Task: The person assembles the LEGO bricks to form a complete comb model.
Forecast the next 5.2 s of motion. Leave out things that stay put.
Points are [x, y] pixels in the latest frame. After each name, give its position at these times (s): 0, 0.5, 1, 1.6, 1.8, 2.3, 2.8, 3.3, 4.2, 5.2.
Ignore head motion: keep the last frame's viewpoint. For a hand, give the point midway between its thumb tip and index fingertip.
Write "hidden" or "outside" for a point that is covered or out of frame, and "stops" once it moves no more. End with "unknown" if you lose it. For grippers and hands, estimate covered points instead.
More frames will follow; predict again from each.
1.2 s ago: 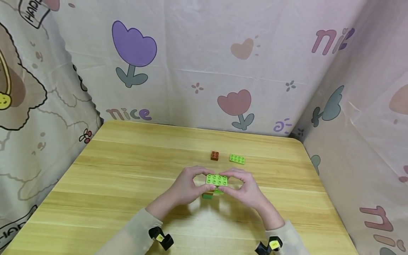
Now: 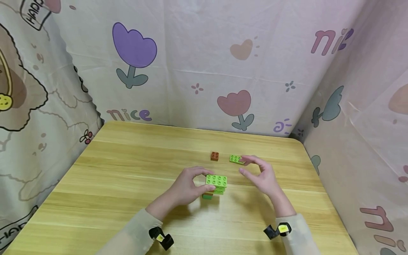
right hand: [238, 165] [238, 163] [234, 162] [227, 160] [225, 158] [219, 157] [214, 156] [212, 155] [212, 157] [214, 160]

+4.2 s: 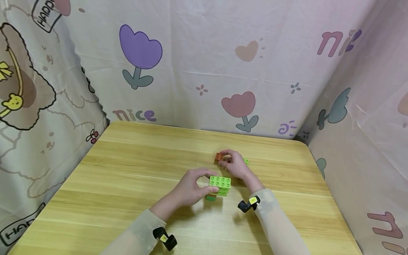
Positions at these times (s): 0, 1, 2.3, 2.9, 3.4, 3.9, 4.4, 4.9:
brown square LEGO brick: [219, 157] [222, 159] [218, 176] stops
right hand: [215, 158] [218, 161] [213, 180] [211, 182] stops

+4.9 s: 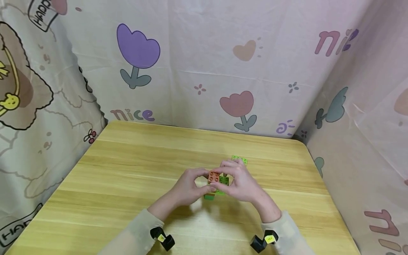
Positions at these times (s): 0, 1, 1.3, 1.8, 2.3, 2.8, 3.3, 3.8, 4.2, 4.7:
right hand: [206, 182] [209, 182] [208, 182] [209, 183] [209, 183] [214, 178] [233, 161] [238, 159] stops

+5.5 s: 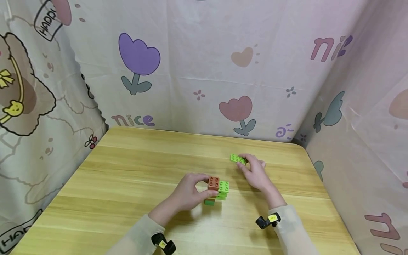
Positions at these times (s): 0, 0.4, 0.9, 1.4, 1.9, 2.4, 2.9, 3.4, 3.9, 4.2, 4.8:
lime green flat LEGO plate: [238, 159] [234, 158] [228, 164] [225, 168] [221, 174] [220, 177] [218, 179] stops
right hand: [234, 161] [230, 160] [225, 166] [221, 171] [217, 177] [215, 180] [214, 183] stops

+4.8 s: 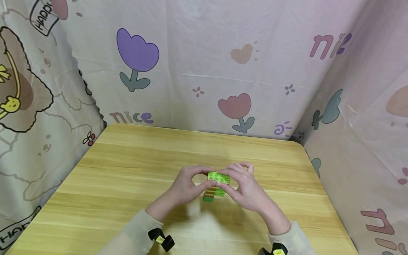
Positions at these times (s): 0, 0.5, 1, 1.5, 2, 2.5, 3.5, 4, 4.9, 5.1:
lime green flat LEGO plate: [219, 178] [218, 177] [219, 178] [219, 178] [219, 179] [219, 178] [219, 173] [219, 167] [219, 164] [219, 162]
left hand: [213, 180] [213, 180] [213, 180] [213, 181] [213, 181] [213, 181] [213, 176] [213, 170] [211, 164] [211, 167]
right hand: [213, 181] [212, 181] [212, 182] [212, 182] [212, 183] [213, 182] [215, 177] [219, 177] stops

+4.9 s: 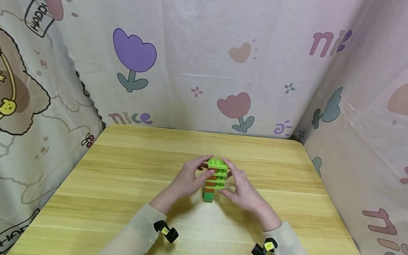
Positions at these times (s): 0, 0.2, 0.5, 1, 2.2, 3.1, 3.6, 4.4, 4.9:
green and brown LEGO comb assembly: [214, 183] [214, 183] [214, 181] [214, 181] [213, 176] stops
brown square LEGO brick: [213, 171] [213, 169] [213, 168] [213, 166] [212, 159] stops
lime green flat LEGO plate: [218, 164] [218, 163] [218, 162] [218, 160] [216, 155] [215, 152] [214, 153] stops
right hand: [218, 177] [218, 176] [218, 175] [219, 174] [218, 168] stops

